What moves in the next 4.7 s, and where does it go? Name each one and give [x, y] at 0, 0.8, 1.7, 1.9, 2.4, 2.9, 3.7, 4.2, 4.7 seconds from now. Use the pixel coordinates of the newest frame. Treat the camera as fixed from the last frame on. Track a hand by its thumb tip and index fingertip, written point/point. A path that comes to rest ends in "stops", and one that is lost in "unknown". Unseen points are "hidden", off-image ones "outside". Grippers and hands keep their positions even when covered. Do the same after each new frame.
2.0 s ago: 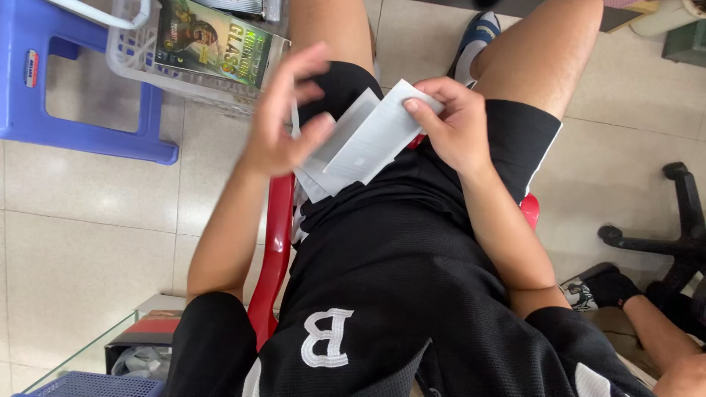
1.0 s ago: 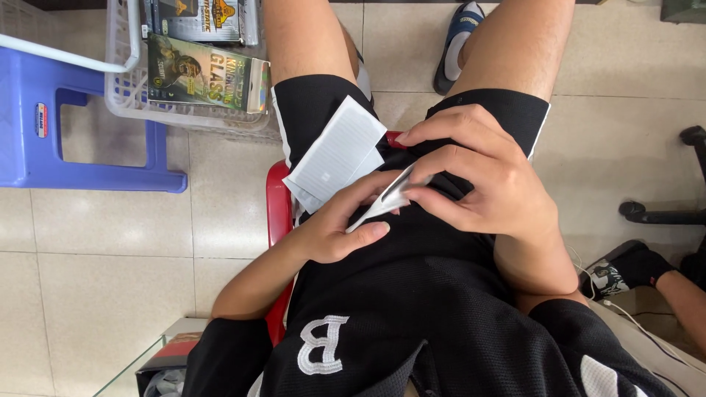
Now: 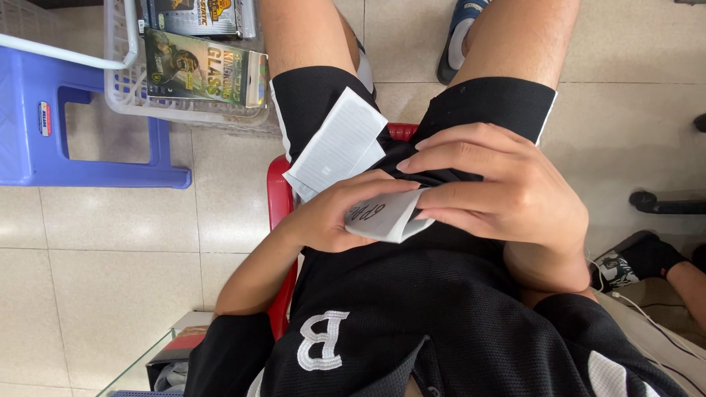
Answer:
white protective sleeve: [384, 216] [365, 169] [308, 137] [302, 137] [327, 153] [327, 155] [371, 190] [366, 184] [372, 194]
black screen protector: hidden [431, 205] [351, 147] [348, 147] [364, 165] [365, 164] [523, 187] [502, 222] [454, 199]
left hand: [385, 242]/[414, 187] [365, 186]/[404, 166] [301, 160]/[364, 155] [301, 160]/[364, 158] [327, 170]/[378, 171] [328, 170]/[389, 172] [374, 204]/[364, 189] [374, 207]/[360, 186] [379, 197]/[370, 181]
right hand: [419, 218]/[422, 197] [555, 104]/[553, 103] [352, 264]/[320, 230] [351, 262]/[317, 230] [393, 234]/[342, 173] [402, 130]/[373, 75] [625, 180]/[641, 138] [541, 236]/[530, 201] [483, 193]/[518, 176]

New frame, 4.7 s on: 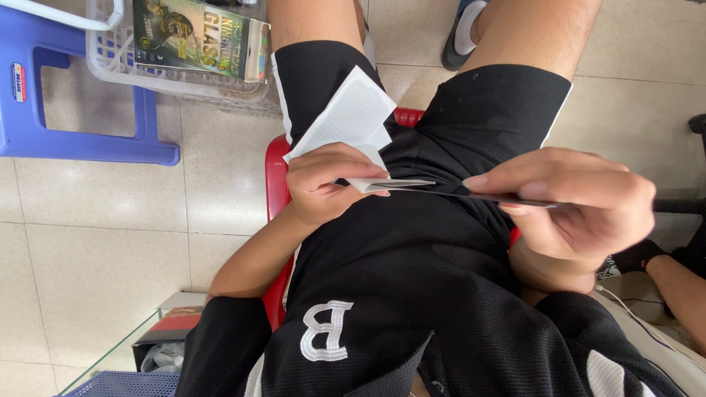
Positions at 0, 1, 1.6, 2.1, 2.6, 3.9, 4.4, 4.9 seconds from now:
white protective sleeve: [381, 184] [391, 178] [386, 172] [402, 142] [405, 126] [437, 181] [424, 176] [386, 171]
black screen protector: [474, 196] [423, 174] hidden hidden hidden hidden hidden hidden
King Kong Glass box: [197, 37] [197, 37] [197, 37] [188, 52] [226, 60] [321, 130] [336, 131] [339, 138]
left hand: [387, 187]/[379, 170] [382, 176]/[377, 165] [380, 174]/[375, 161] [222, 106]/[240, 27] [256, 103]/[220, 14] [355, 164]/[322, 121] [376, 163]/[324, 103] [380, 167]/[336, 115]
right hand: [507, 192]/[547, 176] [434, 181]/[458, 163] [395, 188]/[393, 155] [446, 126]/[454, 109] [473, 113]/[474, 93] [497, 183]/[522, 152] [478, 190]/[497, 138] [424, 235]/[420, 183]

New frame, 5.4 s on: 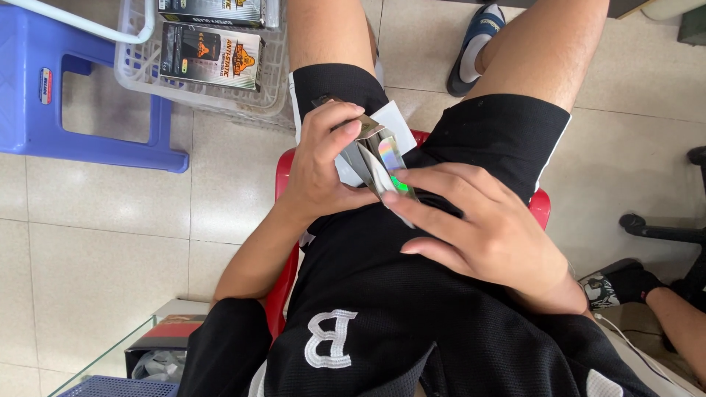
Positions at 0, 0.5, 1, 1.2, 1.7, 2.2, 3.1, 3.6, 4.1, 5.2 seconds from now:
white protective sleeve: [381, 176] [381, 165] [389, 161] [384, 156] hidden hidden hidden hidden hidden hidden
white protective sleeve: [394, 125] [394, 125] [394, 125] [394, 125] [352, 152] [370, 133] [385, 218] [401, 237] [390, 214] [366, 168]
black screen protector: hidden hidden hidden hidden hidden hidden hidden hidden [420, 178] [399, 172]
King Kong Glass box: [364, 152] [374, 161] [384, 161] [378, 155] [236, 62] [208, 61] stops
left hand: [399, 181]/[353, 124] [404, 189]/[369, 132] [406, 185]/[374, 131] [399, 183]/[367, 122] [258, 83]/[238, 21] [302, 76]/[292, 39] [388, 246]/[414, 193] [396, 249]/[427, 192] [395, 237]/[432, 187] [352, 176]/[435, 183]
right hand: [404, 252]/[390, 198] [397, 220]/[385, 183] [394, 218]/[390, 171] [393, 218]/[389, 167] [374, 153]/[384, 119] [416, 94]/[413, 91] [402, 201]/[411, 176] [411, 218]/[435, 203] [442, 173]/[454, 161] [436, 111]/[444, 105]

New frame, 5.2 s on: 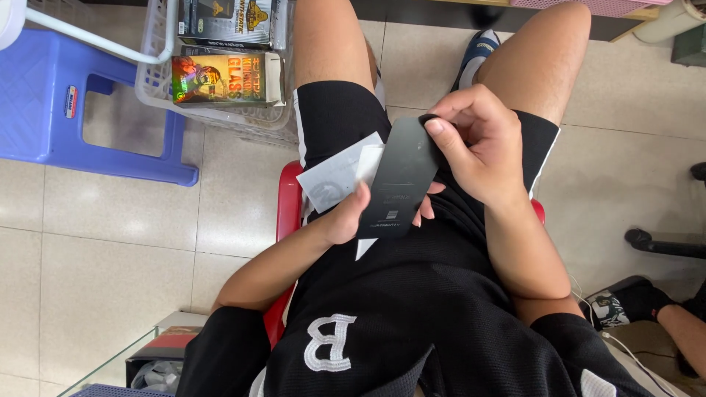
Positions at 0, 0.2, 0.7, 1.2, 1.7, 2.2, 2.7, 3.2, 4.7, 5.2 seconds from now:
white protective sleeve: [368, 168] [351, 156] [330, 142] [351, 157] [367, 173] [376, 190] [388, 192] [399, 184] [414, 171] [412, 172]
black screen protector: [399, 176] [389, 167] [375, 149] [389, 178] [404, 186] [466, 174] [504, 185] [473, 165] [451, 127] [432, 129]
left hand: [356, 178]/[433, 189] [344, 170]/[416, 176] [330, 154]/[391, 149] [350, 169]/[410, 189] [371, 184]/[425, 202] [392, 190]/[391, 176] [399, 203]/[390, 183] [398, 192]/[397, 174] [387, 168]/[387, 188] [390, 169]/[398, 181]
right hand: [434, 120]/[441, 115] [435, 132]/[447, 102] [369, 268]/[342, 219] [427, 215]/[380, 156] [420, 167]/[416, 120] [480, 179]/[503, 160] [591, 178]/[627, 155] [506, 162]/[573, 142] [464, 126]/[494, 96] [451, 134]/[452, 121]

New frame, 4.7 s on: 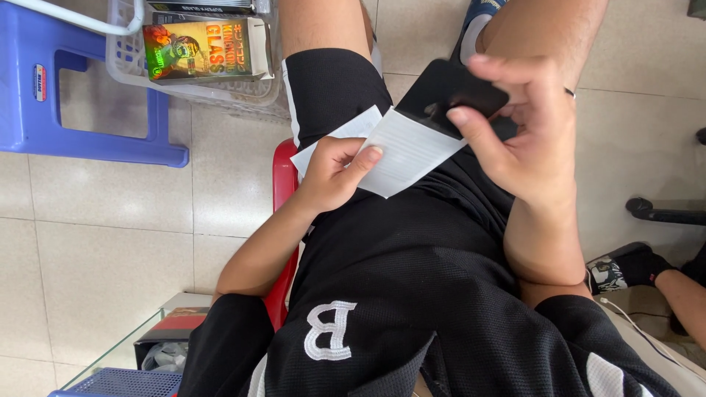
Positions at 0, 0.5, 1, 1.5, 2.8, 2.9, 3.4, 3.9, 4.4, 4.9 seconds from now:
white protective sleeve: [405, 152] [403, 154] [417, 136] [396, 111] [443, 140] [449, 142] [461, 133] [456, 102] [450, 136] [425, 148]
black screen protector: [443, 105] [422, 107] hidden hidden hidden hidden hidden hidden hidden hidden
King Kong Glass box: [205, 50] [205, 50] [205, 50] [205, 50] [320, 140] [321, 143] [343, 160] [339, 145] [334, 130] [346, 133]
left hand: [376, 151]/[377, 171] [379, 151]/[388, 164] [371, 143]/[364, 175] [264, 76]/[246, 10] [366, 169]/[309, 124] [368, 176]/[312, 127] [375, 182]/[335, 148] [335, 168]/[331, 137] [320, 155]/[330, 140] [330, 155]/[339, 145]
right hand: [457, 103]/[490, 68] [443, 112]/[445, 97] [444, 112]/[441, 76] [439, 101]/[452, 82] [501, 146]/[552, 133] [508, 148]/[563, 135] [521, 140]/[573, 127] [518, 91]/[550, 87] [524, 102]/[556, 111] [509, 126]/[520, 143]

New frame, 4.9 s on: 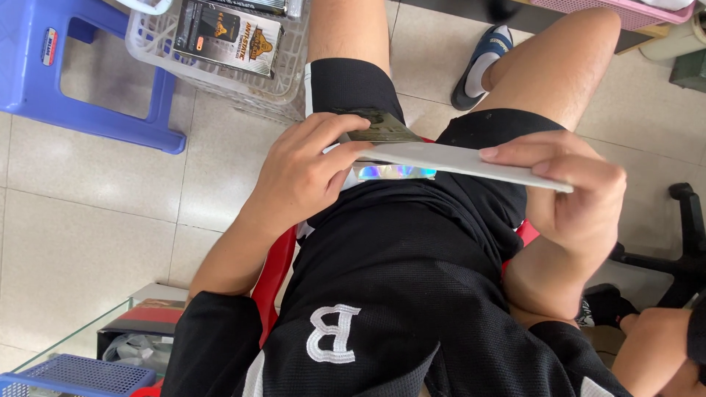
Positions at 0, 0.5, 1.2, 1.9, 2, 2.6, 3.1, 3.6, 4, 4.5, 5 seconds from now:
white protective sleeve: [452, 162] [378, 144] [366, 133] hidden hidden hidden hidden hidden hidden hidden hidden
white protective sleeve: [351, 180] [351, 180] [351, 180] [351, 180] [351, 157] [377, 136] [401, 227] [438, 279] [446, 296] [425, 205] [451, 219]
black screen protector: hidden hidden hidden hidden hidden hidden hidden hidden [456, 229] [526, 166] [477, 179]
King Kong Glass box: [381, 138] [378, 135] [378, 133] [273, 36] [240, 29] [236, 38] [220, 56] stops
left hand: [353, 157]/[365, 149] [366, 153]/[369, 143] [352, 144]/[347, 110] [251, 49]/[254, 22] [229, 49]/[241, 23] [259, 82]/[260, 39] [405, 236]/[438, 197] [416, 241]/[441, 196] [414, 245]/[446, 201] [397, 206]/[426, 196] [425, 215]/[442, 199]
right hand: [533, 152]/[545, 168] [426, 160]/[387, 119] [386, 187]/[379, 139] [392, 136]/[394, 97] [380, 147]/[386, 120] [425, 113]/[428, 93] [425, 195]/[437, 184] [458, 226]/[461, 215] [469, 231]/[482, 221] [640, 145]/[664, 145] [516, 162]/[531, 153]

